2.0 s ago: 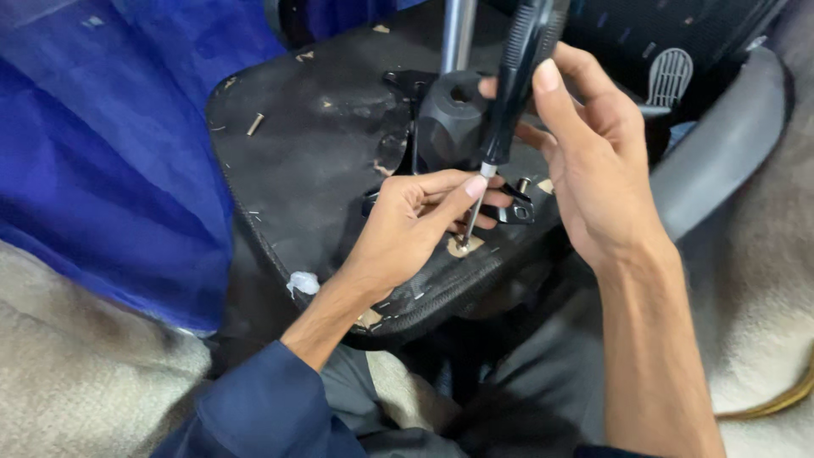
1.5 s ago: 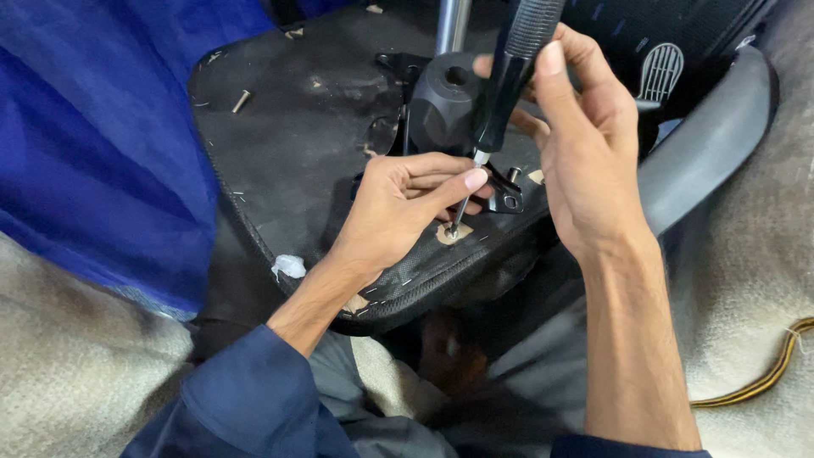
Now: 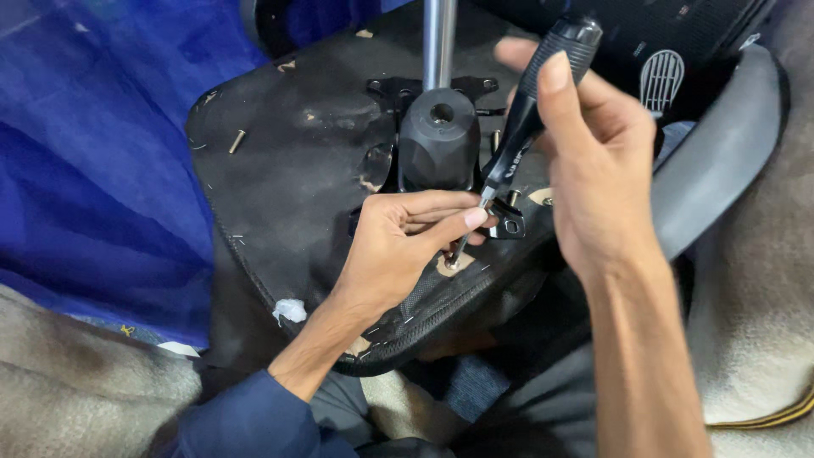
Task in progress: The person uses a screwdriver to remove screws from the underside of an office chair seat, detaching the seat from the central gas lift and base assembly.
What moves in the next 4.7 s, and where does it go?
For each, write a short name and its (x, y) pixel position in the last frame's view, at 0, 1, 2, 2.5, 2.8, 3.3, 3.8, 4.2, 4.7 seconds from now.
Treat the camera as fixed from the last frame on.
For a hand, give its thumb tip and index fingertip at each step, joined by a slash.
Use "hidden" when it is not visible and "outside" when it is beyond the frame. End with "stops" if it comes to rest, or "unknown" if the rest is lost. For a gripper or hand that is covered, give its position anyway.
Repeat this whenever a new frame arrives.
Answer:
black-handled screwdriver: (519, 134) (505, 125) (500, 128) (507, 132) (502, 131) stops
right hand: (550, 64)/(506, 51) (561, 59)/(525, 46) (546, 86)/(517, 61) (532, 91)/(516, 60) (546, 71)/(511, 45) (549, 78)/(521, 55) (544, 80)/(523, 53) (542, 78)/(520, 35) (541, 84)/(522, 42)

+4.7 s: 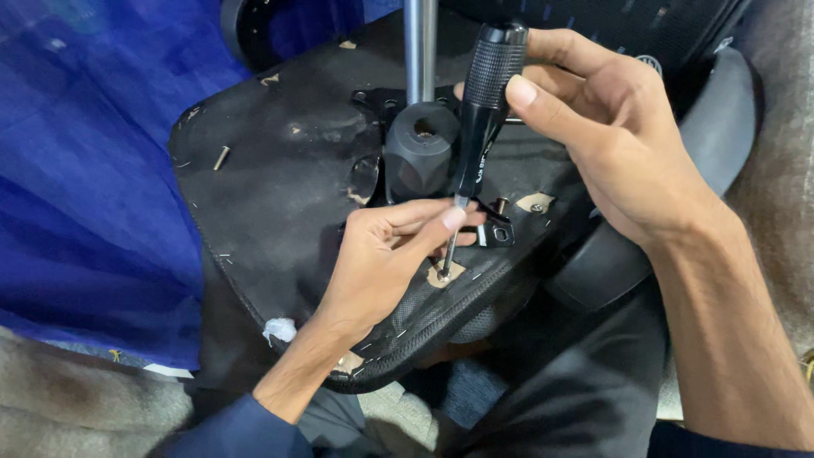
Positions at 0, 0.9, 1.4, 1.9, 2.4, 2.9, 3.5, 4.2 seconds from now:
left hand: (454, 215)/(470, 204) (465, 223)/(478, 206) stops
right hand: (514, 96)/(494, 54) (503, 99)/(492, 47) (504, 116)/(495, 64) (515, 91)/(496, 38) (524, 85)/(503, 44) (512, 89)/(495, 59) (519, 104)/(485, 77) (505, 111)/(485, 59)

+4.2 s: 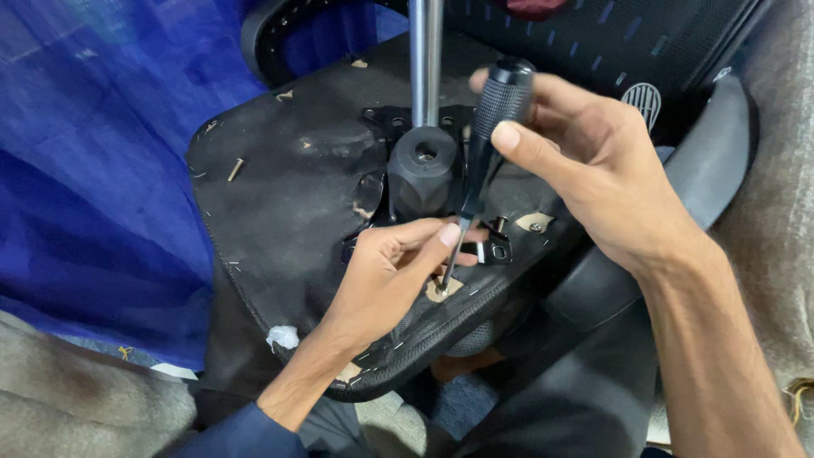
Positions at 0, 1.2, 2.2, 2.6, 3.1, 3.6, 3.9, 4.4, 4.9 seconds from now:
black-handled screwdriver: (482, 165) (471, 157) (504, 144) (508, 142) (514, 136) (542, 115) (542, 123) (554, 135) (543, 135)
black chair mounting mechanism with knob and gas lift: (424, 178) (424, 178) (419, 183) (419, 178) (404, 155) (397, 162) stops
left hand: (453, 232)/(476, 229) (449, 234)/(464, 216) (460, 215)/(389, 163) (451, 209)/(397, 156) (436, 183)/(391, 138) (477, 283)/(353, 182) (466, 338)/(394, 203) (443, 337)/(419, 224) (431, 335)/(429, 247)
right hand: (499, 136)/(482, 86) (492, 144)/(465, 95) (518, 100)/(508, 67) (518, 102)/(510, 67) (530, 93)/(522, 63) (556, 53)/(558, 22) (553, 67)/(557, 36) (559, 79)/(569, 60) (556, 84)/(566, 55)

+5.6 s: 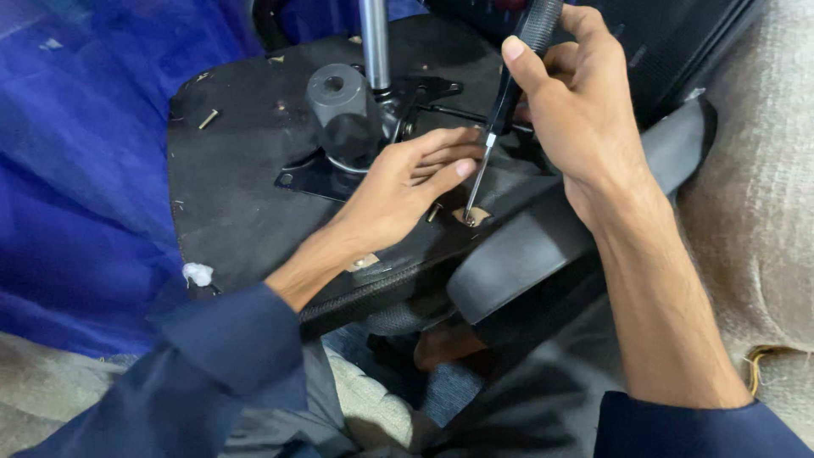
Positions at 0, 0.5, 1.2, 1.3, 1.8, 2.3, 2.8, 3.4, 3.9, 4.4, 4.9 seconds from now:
black-handled screwdriver: (504, 102) (502, 102) (481, 106) (481, 107) (488, 104) (490, 103) (497, 105) (494, 107) (481, 108) (481, 106) (469, 106)
left hand: (473, 165)/(483, 130) (479, 178)/(490, 170) (485, 186)/(485, 178) (485, 186)/(483, 180) (483, 189)/(477, 187) (483, 176)/(493, 173) (496, 188)/(474, 191) (489, 177)/(488, 177) (485, 169)/(488, 165) (492, 165)/(479, 160) (486, 155)/(486, 134)
right hand: (512, 44)/(537, 10) (506, 48)/(537, 5) (473, 68)/(465, 58) (472, 68)/(466, 61) (465, 69)/(476, 51) (482, 60)/(487, 28) (475, 67)/(488, 43) (474, 80)/(478, 58) (468, 65)/(466, 66) (460, 65)/(459, 60) (467, 50)/(466, 28)

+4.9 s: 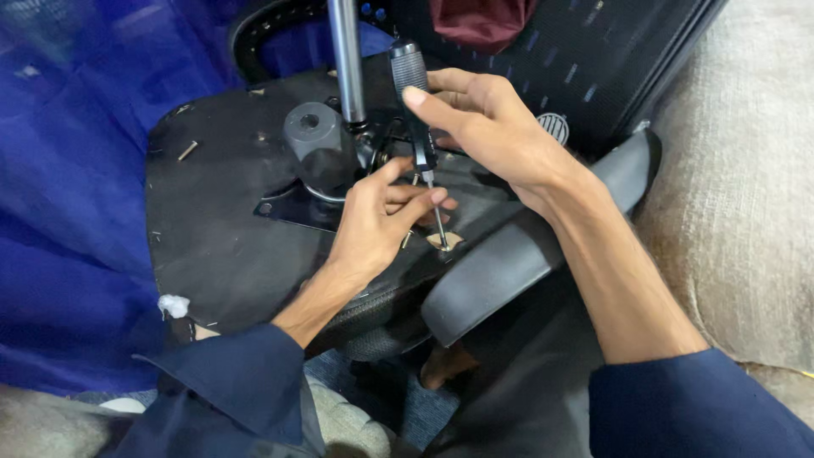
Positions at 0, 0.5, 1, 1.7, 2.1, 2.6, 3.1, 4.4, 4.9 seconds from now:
black chair mounting mechanism with knob and gas lift: (327, 155) (337, 155) (355, 151) (357, 155) (354, 144) (358, 153) (361, 164) (367, 167) (367, 167)
left hand: (441, 189)/(442, 168) (367, 172)/(300, 86) (381, 186)/(333, 105) (382, 181)/(343, 113) (375, 164)/(335, 98) (381, 171)/(337, 111) (390, 180)/(341, 128) (446, 195)/(447, 195) (447, 200)/(447, 199)
right hand: (416, 98)/(418, 77) (417, 111)/(415, 105) (409, 125)/(412, 106) (419, 109)/(423, 102) (425, 117)/(430, 107) (425, 118)/(432, 107) (427, 120)/(432, 107) (393, 86)/(414, 98) (401, 81)/(409, 88)

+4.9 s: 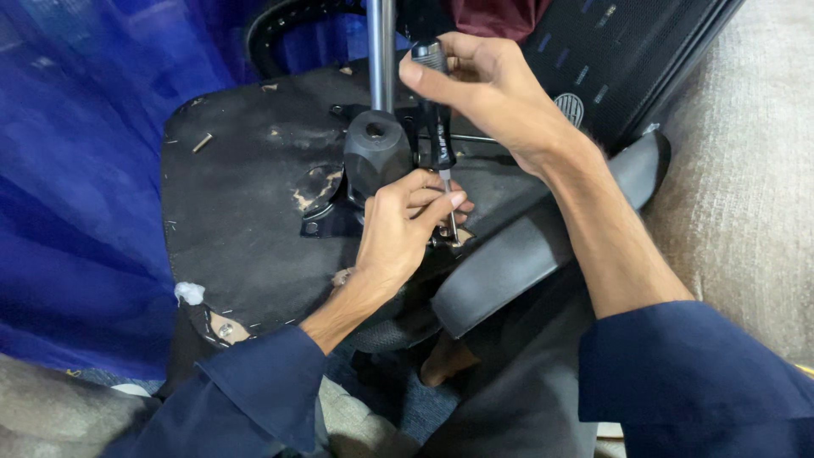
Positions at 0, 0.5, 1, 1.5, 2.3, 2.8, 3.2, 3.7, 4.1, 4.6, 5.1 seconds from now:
left hand: (459, 194)/(458, 194) (404, 224)/(391, 203) (399, 217)/(387, 160) (401, 208)/(361, 156) (418, 197)/(359, 137) (406, 191)/(396, 182) (440, 219)/(431, 190) (455, 213)/(452, 203) (456, 195)/(461, 175) (459, 196)/(457, 187) (453, 192)/(461, 186)
right hand: (415, 75)/(421, 82) (424, 73)/(428, 49) (421, 74)/(423, 46) (424, 73)/(426, 42) (421, 71)/(423, 47) (431, 63)/(431, 36) (420, 78)/(424, 39) (425, 66)/(429, 32) (422, 80)/(426, 60) (424, 88)/(433, 80) (427, 86)/(437, 67)

